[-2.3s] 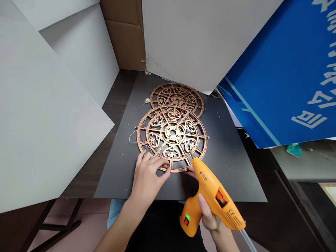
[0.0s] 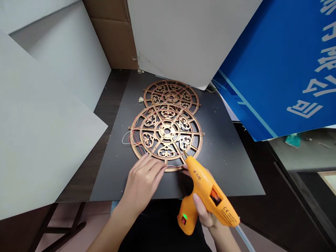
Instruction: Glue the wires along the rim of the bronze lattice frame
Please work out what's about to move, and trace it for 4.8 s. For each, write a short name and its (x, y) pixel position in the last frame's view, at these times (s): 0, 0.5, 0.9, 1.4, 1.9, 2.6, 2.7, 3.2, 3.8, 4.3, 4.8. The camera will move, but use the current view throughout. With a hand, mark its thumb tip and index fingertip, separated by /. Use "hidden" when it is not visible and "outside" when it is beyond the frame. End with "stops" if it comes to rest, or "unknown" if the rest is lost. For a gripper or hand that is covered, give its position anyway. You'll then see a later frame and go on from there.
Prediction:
orange hot glue gun: (207, 190) (202, 191) (196, 190) (192, 191) (192, 190) (190, 188) (190, 188) (190, 188) (189, 190) (191, 189) (191, 185)
left hand: (164, 167)/(167, 169) (163, 170)/(167, 172) (164, 172)/(168, 172) (161, 169)/(165, 171) (160, 169)/(165, 170) (159, 168)/(164, 169) (159, 168)/(164, 170) (159, 168)/(162, 167) (157, 167)/(160, 164) (156, 168)/(158, 166) (156, 167)/(158, 161)
right hand: (192, 195)/(196, 170) (189, 198)/(186, 183) (183, 196)/(181, 188) (180, 199)/(180, 191) (179, 197)/(178, 190) (177, 195)/(176, 179) (177, 195)/(177, 180) (178, 195)/(176, 183) (177, 196)/(174, 185) (178, 198)/(177, 192) (180, 194)/(173, 177)

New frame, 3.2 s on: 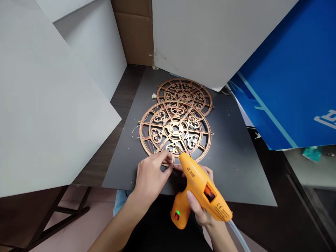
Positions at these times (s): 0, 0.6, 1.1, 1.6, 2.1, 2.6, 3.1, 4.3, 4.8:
left hand: (169, 164)/(172, 163) (166, 163)/(170, 161) (166, 163)/(168, 162) (166, 162)/(169, 157) (166, 162)/(168, 156) (166, 162)/(169, 159) (166, 162)/(169, 162) (166, 178)/(176, 166) (166, 182)/(176, 169)
right hand: (187, 193)/(186, 180) (186, 194)/(184, 182) (187, 195)/(186, 189) (189, 192)/(183, 174) (189, 191)/(184, 174) (190, 192)/(184, 175) (190, 191)/(188, 179) (189, 192)/(183, 178) (189, 188)/(183, 172)

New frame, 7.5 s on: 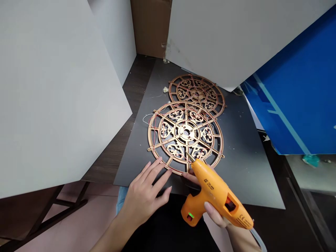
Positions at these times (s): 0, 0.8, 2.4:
orange hot glue gun: (216, 194) (212, 189) (207, 187)
right hand: (202, 203)/(189, 176) (199, 198)/(188, 176) (200, 195)/(187, 172)

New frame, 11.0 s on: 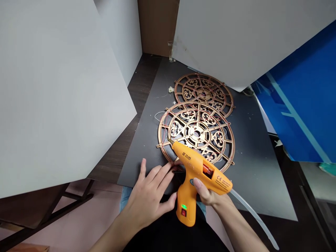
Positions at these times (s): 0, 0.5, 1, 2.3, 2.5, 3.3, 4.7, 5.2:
left hand: (175, 190)/(175, 175) (174, 185)/(174, 176) (175, 186)/(175, 176) (173, 185)/(176, 173) (172, 187)/(175, 172) (169, 192)/(176, 168) (172, 146)/(166, 143) (173, 147)/(167, 143)

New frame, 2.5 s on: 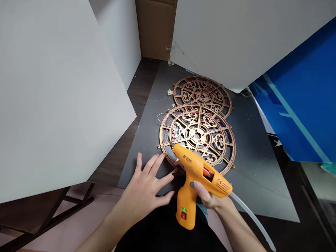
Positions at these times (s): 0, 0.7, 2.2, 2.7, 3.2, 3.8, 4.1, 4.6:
left hand: (172, 189)/(175, 174) (169, 195)/(176, 170) (172, 148)/(166, 145) (172, 149)/(166, 145) (171, 146)/(166, 145) (170, 148)/(166, 144) (173, 154)/(167, 143) (178, 161)/(165, 141)

